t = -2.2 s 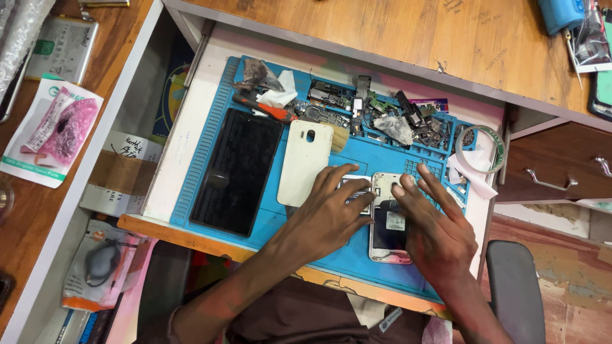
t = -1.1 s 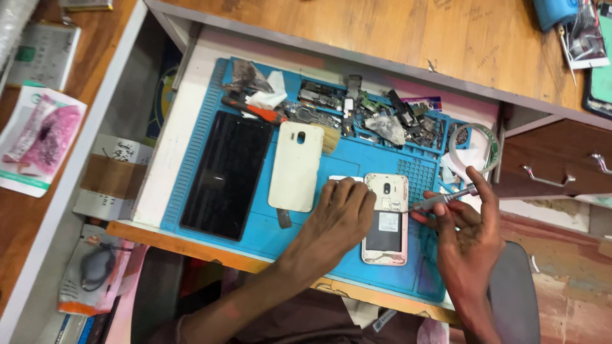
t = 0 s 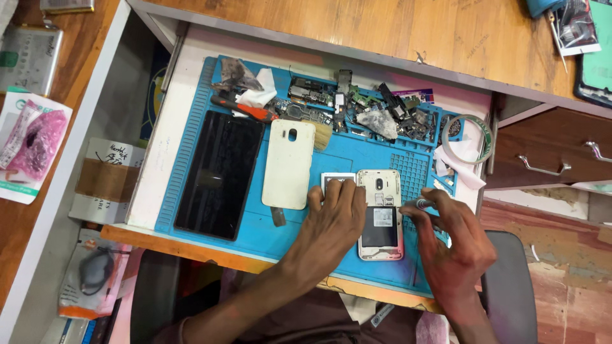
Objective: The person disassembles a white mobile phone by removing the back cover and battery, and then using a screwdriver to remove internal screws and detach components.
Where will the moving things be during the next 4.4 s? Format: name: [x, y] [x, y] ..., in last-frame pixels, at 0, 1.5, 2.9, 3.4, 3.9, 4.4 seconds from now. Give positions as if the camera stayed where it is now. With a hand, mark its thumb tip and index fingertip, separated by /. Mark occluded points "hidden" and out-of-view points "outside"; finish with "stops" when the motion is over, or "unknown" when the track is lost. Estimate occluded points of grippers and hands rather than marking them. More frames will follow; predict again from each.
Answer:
gray precision screwdriver: [422, 203] [407, 204] [416, 201] stops
left hand: [340, 211]/[351, 199] [347, 206]/[359, 199] [388, 226]/[398, 218] [398, 265]/[390, 253] [402, 284]/[397, 269] [401, 290]/[399, 275]
right hand: [418, 208]/[427, 187] [415, 210]/[413, 190] [421, 210]/[426, 183] [413, 209]/[427, 186] [418, 212]/[428, 192] [438, 214]/[435, 189]

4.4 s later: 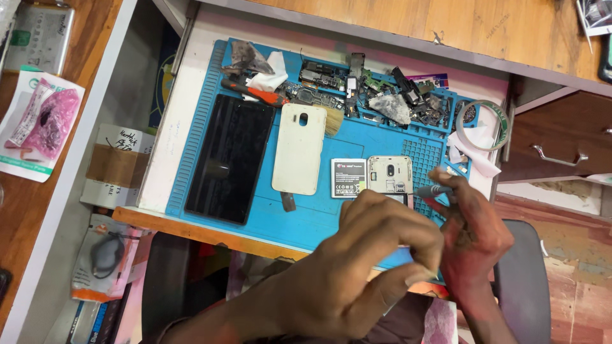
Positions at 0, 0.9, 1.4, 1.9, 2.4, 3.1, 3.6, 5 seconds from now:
gray precision screwdriver: [431, 191] [433, 193] [431, 195] [435, 190] [452, 191] [446, 185] [439, 193] [431, 237]
left hand: [420, 273]/[417, 259] [385, 207]/[384, 195] [383, 200]/[379, 199] [384, 211]/[378, 208] [391, 215]/[381, 210] [389, 217]/[378, 212] [388, 218]/[384, 208] [382, 202]/[380, 194]
right hand: [453, 200]/[451, 174] [447, 203]/[449, 175] [447, 199]/[454, 167] [454, 198]/[458, 162] [452, 196]/[493, 158] [449, 190]/[483, 155] [438, 197]/[476, 157] [440, 241]/[443, 229]

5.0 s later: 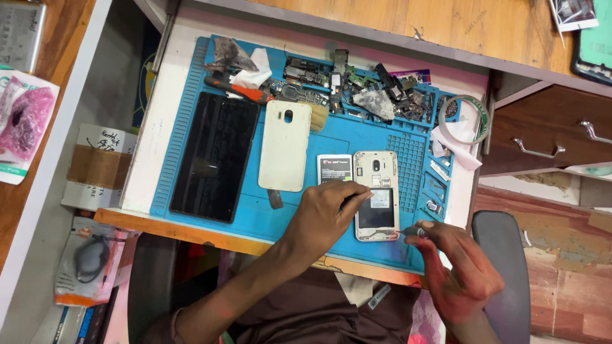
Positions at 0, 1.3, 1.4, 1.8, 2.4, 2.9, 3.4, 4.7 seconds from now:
gray precision screwdriver: [416, 231] [424, 238] [426, 236] [442, 225] [432, 225] [424, 237] [422, 236] [453, 222]
left hand: [367, 198]/[366, 190] [379, 233]/[383, 225] [379, 232]/[381, 226] [379, 236]/[383, 228] [377, 234]/[378, 229] [378, 233]/[381, 229] [372, 231]/[384, 226] [388, 239]/[390, 238]
right hand: [424, 235]/[427, 222] [449, 243]/[444, 219] [448, 244]/[446, 219] [447, 229]/[478, 198] [438, 232]/[458, 202] [437, 244]/[442, 219] [439, 244]/[443, 223] [452, 228]/[491, 195]

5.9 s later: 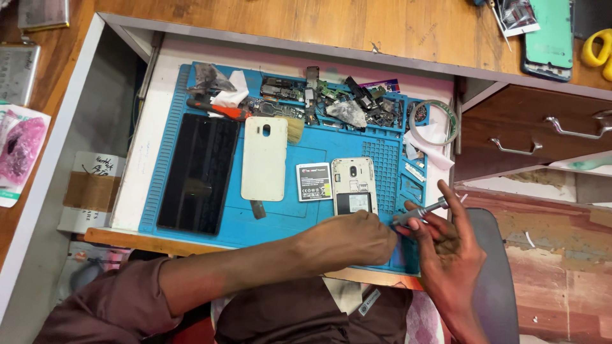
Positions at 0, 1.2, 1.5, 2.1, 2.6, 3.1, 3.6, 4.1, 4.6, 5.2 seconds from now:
gray precision screwdriver: [421, 212] [418, 215] [411, 212] [382, 220] [373, 226] [357, 244] [422, 191] [388, 144] [371, 155] [375, 159]
left hand: [366, 243]/[367, 239] [358, 241]/[364, 240] [345, 227]/[358, 213] [310, 223]/[314, 214] [312, 225]/[318, 214] [308, 227]/[320, 217] [320, 225]/[326, 219] [343, 204]/[330, 162] stops
right hand: [415, 222]/[443, 183] [405, 222]/[434, 186] [400, 218]/[421, 181] [379, 231]/[401, 187] [373, 235]/[387, 195] [363, 251]/[364, 229] [418, 199]/[454, 163] [387, 145]/[405, 110] [381, 157]/[373, 128] [382, 160]/[383, 142]

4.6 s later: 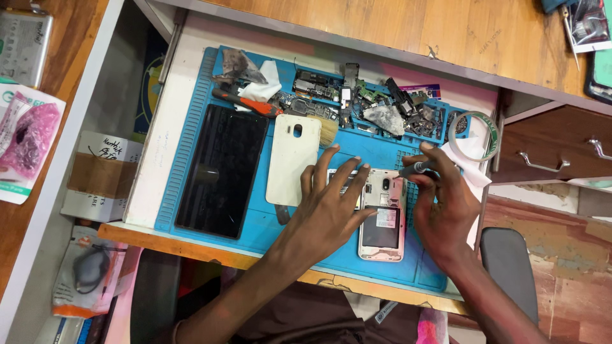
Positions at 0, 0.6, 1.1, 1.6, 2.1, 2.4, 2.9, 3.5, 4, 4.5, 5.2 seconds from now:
gray precision screwdriver: [417, 168] [416, 171] [418, 171] [417, 175] [418, 176] [419, 173] [440, 163] [424, 171] [404, 191] [411, 188] [414, 191]
left hand: [374, 216]/[363, 169] [373, 215]/[362, 168] [373, 216]/[363, 171] [371, 217]/[363, 170] [373, 216]/[357, 161] [373, 216]/[365, 166] [371, 210]/[370, 172] [361, 232]/[348, 225] [349, 235]/[336, 232] [359, 233]/[349, 227] [354, 224]/[357, 225]
right hand: [426, 170]/[427, 141] [422, 172]/[428, 154] [439, 171]/[439, 146] [456, 177]/[433, 153] [451, 171]/[433, 149] [430, 182]/[438, 153] [439, 167]/[476, 127] [426, 176]/[445, 136] [396, 205]/[413, 179] [429, 192]/[428, 166] [447, 181]/[424, 164]

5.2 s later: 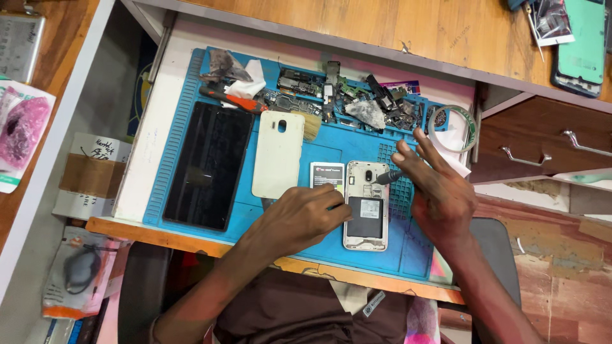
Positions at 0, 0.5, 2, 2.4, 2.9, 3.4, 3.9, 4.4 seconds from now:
gray precision screwdriver: [389, 177] [400, 163] [412, 160] [410, 169] [392, 229] [393, 233] [388, 237] hidden
left hand: [336, 213]/[338, 214] [347, 214]/[342, 210] [356, 184]/[364, 179] [355, 180]/[359, 176] [328, 216]/[334, 199] [337, 202]/[350, 196] [364, 182]/[365, 186] [366, 183]/[368, 178]
right hand: [420, 167]/[396, 150] [399, 166]/[417, 128] [407, 168]/[428, 128] [405, 176]/[424, 133] [393, 237]/[411, 200] [391, 238]/[409, 203] [390, 241]/[402, 210] [364, 262]/[376, 246]

